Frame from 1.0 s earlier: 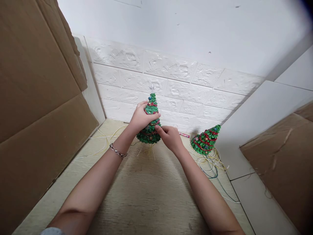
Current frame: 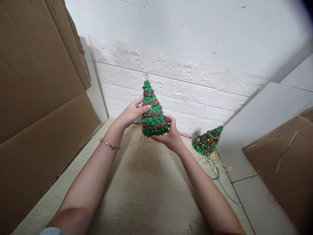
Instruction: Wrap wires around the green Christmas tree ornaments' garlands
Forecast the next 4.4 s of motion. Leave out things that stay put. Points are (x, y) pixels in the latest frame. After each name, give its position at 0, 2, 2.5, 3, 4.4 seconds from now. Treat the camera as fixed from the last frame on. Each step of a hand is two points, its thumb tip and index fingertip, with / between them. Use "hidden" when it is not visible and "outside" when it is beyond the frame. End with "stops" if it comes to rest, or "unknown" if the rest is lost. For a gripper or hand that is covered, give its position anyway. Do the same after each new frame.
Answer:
green Christmas tree ornament with star: (153, 114) (147, 107) (142, 102) (131, 92) (157, 119)
left hand: (153, 106)/(154, 102) (157, 105)/(151, 103) (151, 100)/(144, 97) (143, 94)/(132, 87) (160, 111)/(161, 112)

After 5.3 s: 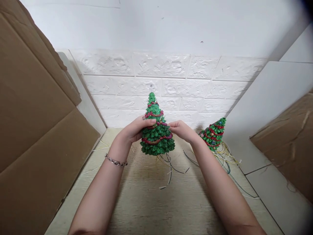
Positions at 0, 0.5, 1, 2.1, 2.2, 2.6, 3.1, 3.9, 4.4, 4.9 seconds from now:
green Christmas tree ornament with star: (156, 129) (142, 119) (147, 121) (148, 122) (148, 122) (147, 122) (150, 122) (149, 121) (150, 120) (146, 118)
thin yellow wire: hidden hidden (183, 116) (174, 120) (175, 121) (180, 126) (179, 132) (183, 147) (172, 144) (167, 142)
left hand: (159, 121)/(161, 121) (144, 111)/(147, 113) (153, 115)/(151, 115) (157, 118)/(154, 116) (157, 118)/(154, 116) (157, 117)/(153, 116) (159, 118)/(154, 116) (158, 118)/(152, 113) (159, 116)/(154, 112) (155, 116)/(146, 108)
right hand: (163, 127)/(167, 134) (166, 137)/(165, 139) (169, 118)/(168, 118) (158, 124)/(157, 123) (158, 125)/(156, 124) (156, 128)/(152, 129) (154, 129)/(150, 132) (159, 130)/(152, 109) (149, 131)/(155, 112) (154, 133)/(149, 133)

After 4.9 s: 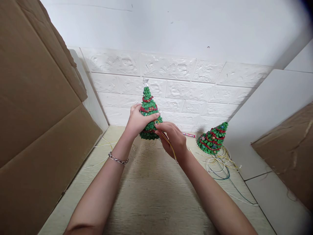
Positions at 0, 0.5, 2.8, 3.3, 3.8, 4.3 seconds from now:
green Christmas tree ornament with star: (150, 117) (151, 118) hidden (137, 109) (147, 117) (151, 121)
thin yellow wire: (169, 142) (168, 136) hidden hidden hidden hidden
right hand: (157, 132)/(152, 132) (158, 128)/(154, 128) (178, 134)/(180, 116) unknown

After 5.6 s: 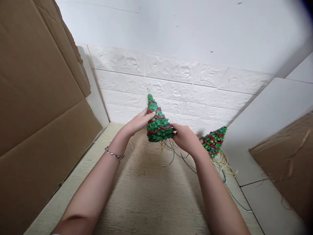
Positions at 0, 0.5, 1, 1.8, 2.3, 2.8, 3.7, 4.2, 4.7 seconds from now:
green Christmas tree ornament with star: (157, 122) (148, 113) (134, 105) (141, 112) (156, 128) (152, 124) (148, 115) (146, 114) hidden
thin yellow wire: hidden hidden (163, 133) (171, 131) (177, 149) (175, 147) (171, 144) (170, 139) (184, 124)
left hand: (157, 111)/(158, 111) (156, 108)/(145, 101) (141, 107)/(130, 92) (150, 108)/(143, 100) (164, 128)/(165, 115) (159, 120)/(157, 113) (151, 104)/(151, 108) (150, 104)/(147, 105) unknown
right hand: (174, 133)/(167, 132) (164, 127)/(159, 117) (168, 135)/(170, 135) (174, 125)/(172, 125) (164, 118)/(164, 119) (165, 134)/(167, 139) (156, 137)/(159, 141) (166, 133)/(167, 134) (162, 124)/(163, 125)

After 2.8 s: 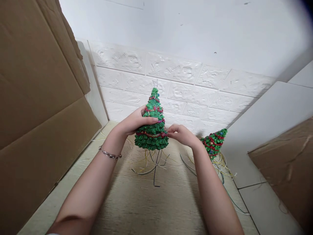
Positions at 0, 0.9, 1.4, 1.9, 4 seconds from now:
green Christmas tree ornament with star: (153, 124) (149, 115) (146, 113) hidden (148, 116)
thin yellow wire: (175, 149) (171, 145) (169, 139) (185, 125) (177, 140)
left hand: (160, 121)/(158, 113) (153, 104)/(152, 108) (152, 103)/(148, 104) unknown
right hand: (165, 135)/(167, 140) (156, 138)/(158, 141) (166, 134)/(167, 134) (163, 125)/(164, 126) (157, 128)/(155, 130)

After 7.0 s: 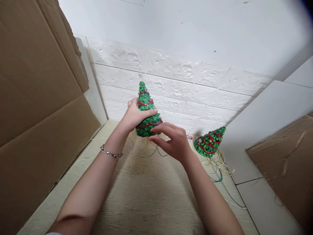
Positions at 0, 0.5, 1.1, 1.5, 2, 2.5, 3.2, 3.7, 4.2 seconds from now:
green Christmas tree ornament with star: (147, 114) (149, 115) (150, 117) (149, 114) (154, 115) (154, 111) (147, 113) (146, 110) (141, 103)
left hand: (156, 112)/(147, 101) (158, 114)/(151, 102) (159, 116)/(151, 103) (153, 105)/(150, 104) (152, 111)/(156, 103) (150, 111)/(153, 94) (153, 101)/(149, 101) (150, 106)/(149, 98) (146, 97)/(139, 89)
right hand: (148, 138)/(150, 136) (152, 130)/(161, 125) (155, 126)/(164, 122) (163, 137)/(158, 125) (168, 129)/(166, 127) (172, 127)/(165, 122) (159, 132)/(157, 126) (155, 132)/(161, 115) unknown

